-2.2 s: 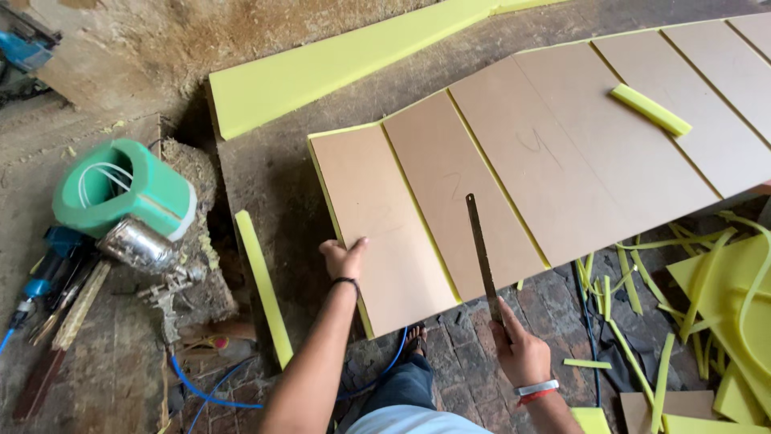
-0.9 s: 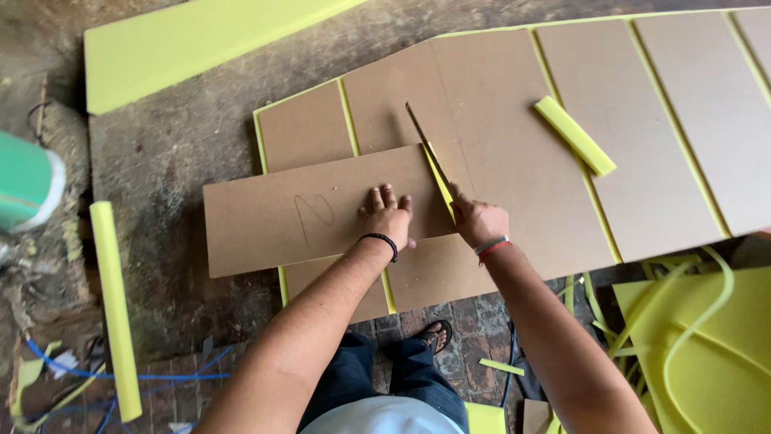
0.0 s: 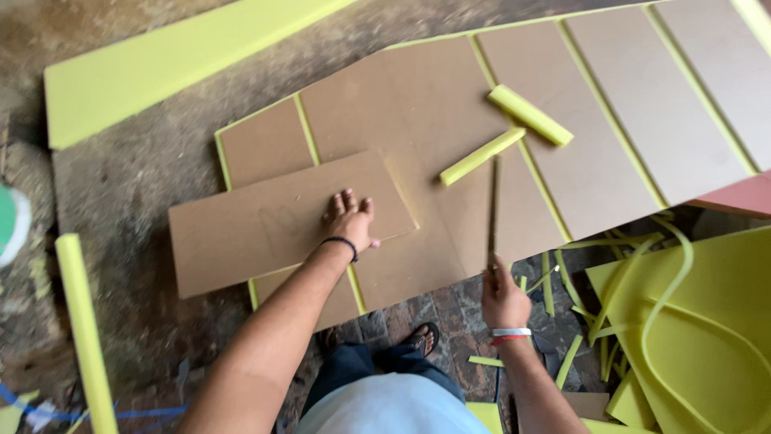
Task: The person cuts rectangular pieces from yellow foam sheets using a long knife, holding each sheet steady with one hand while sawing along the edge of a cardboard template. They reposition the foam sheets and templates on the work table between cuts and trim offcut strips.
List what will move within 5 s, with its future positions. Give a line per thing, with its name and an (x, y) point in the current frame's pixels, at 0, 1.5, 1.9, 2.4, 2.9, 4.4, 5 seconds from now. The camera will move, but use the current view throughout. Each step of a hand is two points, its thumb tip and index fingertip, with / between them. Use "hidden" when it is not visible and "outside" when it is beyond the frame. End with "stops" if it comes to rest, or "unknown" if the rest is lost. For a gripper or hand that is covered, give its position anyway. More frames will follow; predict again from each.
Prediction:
long hacksaw blade knife: (493, 211) (448, 224) (433, 222) (485, 302) (449, 308) (536, 246) (512, 263)
foam-backed cardboard panel marked 2: (293, 223) (309, 219) (323, 206) (391, 232) (392, 234) (425, 218) (424, 221)
left hand: (376, 245)/(367, 196) (259, 218)/(228, 200) (223, 217)/(227, 205) (286, 239)/(289, 235) (308, 217)/(305, 217) (494, 259)/(504, 218) (489, 262)/(499, 220)
right hand: (483, 272)/(491, 256) (431, 265)/(425, 272) (408, 270)/(404, 275) (434, 334)/(431, 337) (413, 353)/(410, 356) (514, 293)/(502, 296) (492, 316)/(479, 320)

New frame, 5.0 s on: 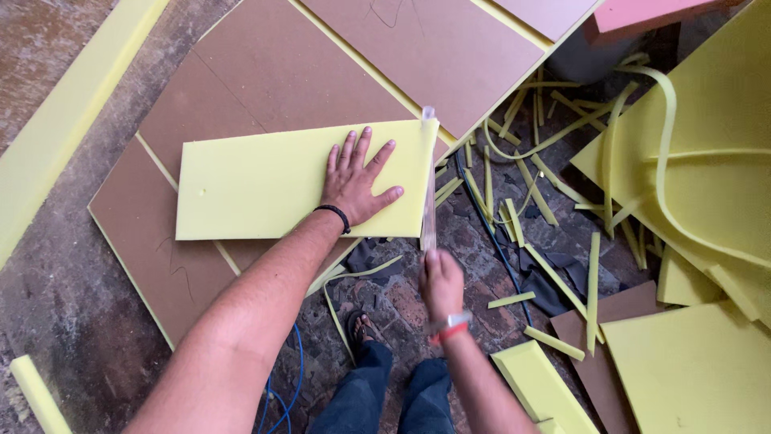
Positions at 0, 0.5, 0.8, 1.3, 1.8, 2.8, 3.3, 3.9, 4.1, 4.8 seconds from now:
long hacksaw blade knife: (429, 181) (418, 265) (462, 229) (503, 202) (459, 198) (425, 194) (378, 269) (361, 291) (368, 311) (487, 233)
foam-backed cardboard panel marked 2: (306, 182) (310, 181) (314, 202) (356, 208) (380, 199) (393, 174) (380, 184) (388, 179) (389, 181) (360, 172)
thin yellow foam sliver: (430, 175) (433, 177) (459, 205) hidden hidden hidden hidden hidden hidden hidden
left hand: (400, 191)/(391, 142) (406, 181)/(398, 139) (415, 188)/(400, 147) (402, 201)/(406, 155) (418, 184)/(416, 135) (413, 153)/(419, 122) (355, 242)/(363, 206) (358, 228)/(373, 201) (362, 239)/(374, 211) (420, 254)/(439, 216)
right hand: (434, 247)/(422, 258) (421, 310)/(410, 323) (451, 295)/(438, 302) (472, 264)/(461, 268) (442, 235)/(430, 242) (394, 278)/(381, 289) (357, 331)/(348, 334) (339, 361)/(329, 369) (354, 368)/(343, 378) (461, 299)/(447, 304)

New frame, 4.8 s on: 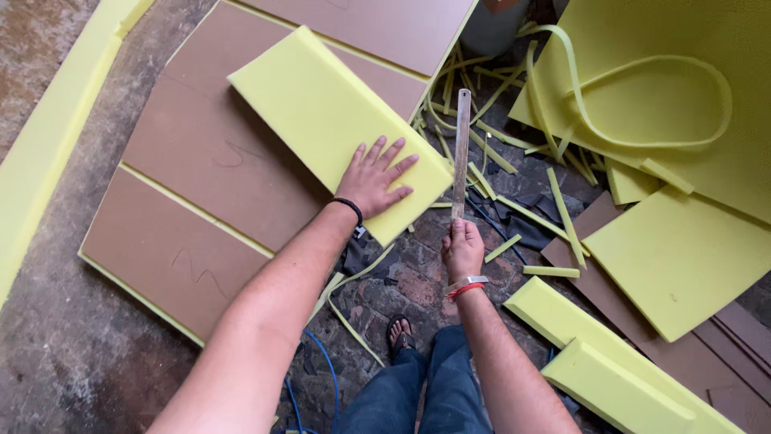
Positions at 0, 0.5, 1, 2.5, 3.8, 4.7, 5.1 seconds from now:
long hacksaw blade knife: (461, 156) (433, 120) (409, 186) (467, 176) (457, 51) (421, 72) (403, 106)
foam-backed cardboard panel marked 2: (341, 133) (320, 131) (320, 133) (374, 197) (372, 137) (370, 126) (374, 119)
left hand: (413, 189)/(418, 153) (398, 147)/(387, 117) (392, 153)/(382, 124) (377, 220)/(373, 176) (383, 155)/(370, 119) (378, 150)/(363, 115) (378, 144)/(364, 111)
right hand: (459, 220)/(449, 229) (429, 194)/(421, 206) (412, 241)/(405, 252) (442, 244)/(431, 249) (457, 109)/(446, 119) (422, 147)/(413, 160) (408, 188)/(402, 203)

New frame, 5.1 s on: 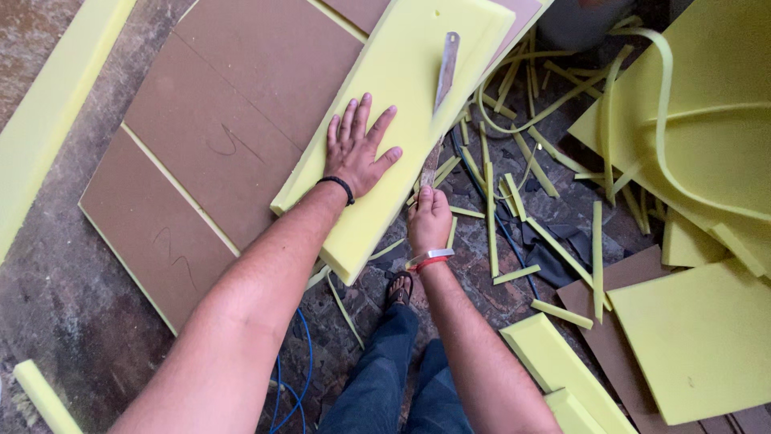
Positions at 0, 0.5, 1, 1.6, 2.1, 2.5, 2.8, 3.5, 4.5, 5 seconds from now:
long hacksaw blade knife: (438, 111) (410, 183) (376, 281) (426, 288) outside outside outside outside (166, 162) (138, 116)
foam-backed cardboard panel marked 2: (395, 127) (399, 129) (397, 148) (399, 146) (440, 148) (573, 392) outside outside hidden hidden
long thin yellow foam sliver: hidden hidden (432, 176) (448, 191) hidden hidden hidden hidden hidden hidden
left hand: (398, 152)/(391, 109) (395, 136)/(400, 103) (404, 128)/(415, 97) (379, 197)/(361, 127) (398, 195)/(378, 157) (521, 377)/(530, 346) outside (484, 433)/(491, 408) (214, 231)/(185, 211) (219, 242)/(192, 222)
right hand: (421, 207)/(411, 221) (394, 262)/(385, 274) (361, 329)/(351, 341) (401, 367)/(389, 373) outside outside outside outside (216, 203)/(205, 179) (181, 148)/(170, 129)

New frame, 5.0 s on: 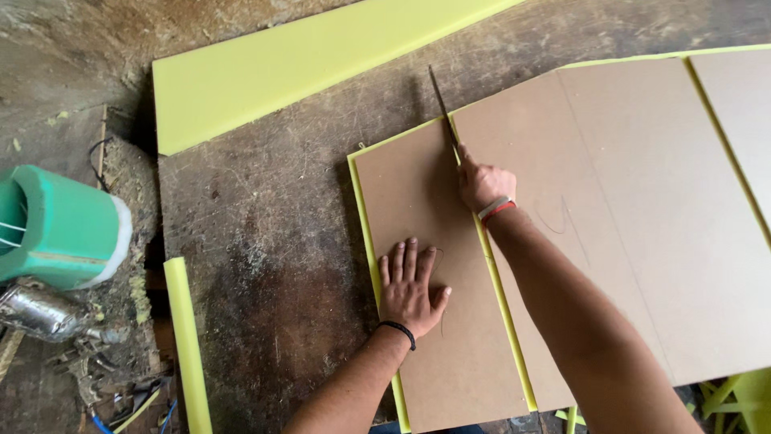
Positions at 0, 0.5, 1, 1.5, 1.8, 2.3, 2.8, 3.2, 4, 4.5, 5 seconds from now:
long hacksaw blade knife: (445, 115) (481, 239) outside (614, 396) (698, 373) outside (689, 192) (700, 287) outside (685, 171) (627, 56)
foam-backed cardboard panel marked 3: (440, 275) (440, 275) (431, 256) (441, 264) (489, 242) (561, 276) (547, 248) (555, 242) (604, 216) (604, 215) (594, 216)
short yellow foam strip: hidden hidden hidden hidden hidden (702, 233) outside stops
long yellow foam strip: hidden hidden hidden (392, 280) (452, 223) (591, 208) (585, 194) (601, 191) (721, 190) (705, 211) (709, 204)
left hand: (447, 285)/(427, 244) (443, 276)/(427, 237) (435, 276)/(389, 234) (422, 268)/(404, 249) (414, 266)/(406, 232) (668, 278)/(671, 213) (641, 290)/(638, 230) (627, 289)/(624, 216) (616, 345)/(645, 275) (598, 264)/(577, 187) (602, 280)/(576, 199)
right hand: (460, 168)/(460, 143) (490, 291)/(487, 255) outside outside outside/(704, 433) (738, 422)/outside (702, 266)/(707, 235) (706, 330)/(706, 293) outside (688, 244)/(698, 212) (619, 116)/(626, 82)

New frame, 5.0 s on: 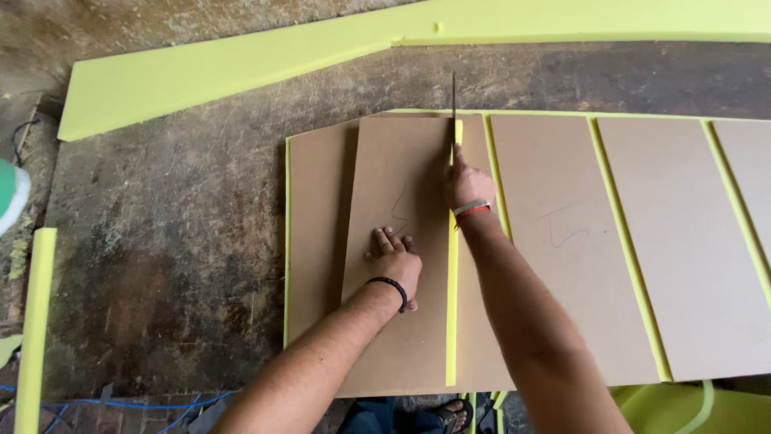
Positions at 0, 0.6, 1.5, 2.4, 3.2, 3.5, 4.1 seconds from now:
long hacksaw blade knife: (454, 118) (448, 343) (572, 299) outside (620, 334) outside outside
foam-backed cardboard panel marked 3: (398, 251) (403, 240) (409, 247) (395, 244) (424, 194) (395, 271) (395, 287)
long yellow foam strip: (453, 253) (453, 253) (576, 261) hidden hidden hidden outside
left hand: (408, 308)/(404, 234) (410, 304)/(409, 231) (446, 343)/(444, 263) (423, 337)/(422, 262) (379, 231)/(386, 192) (361, 284)/(380, 262) (488, 365)/(479, 353)
right hand: (448, 168)/(457, 140) (444, 401)/(453, 365) (551, 341)/(538, 335) outside (572, 376)/(563, 372) outside outside

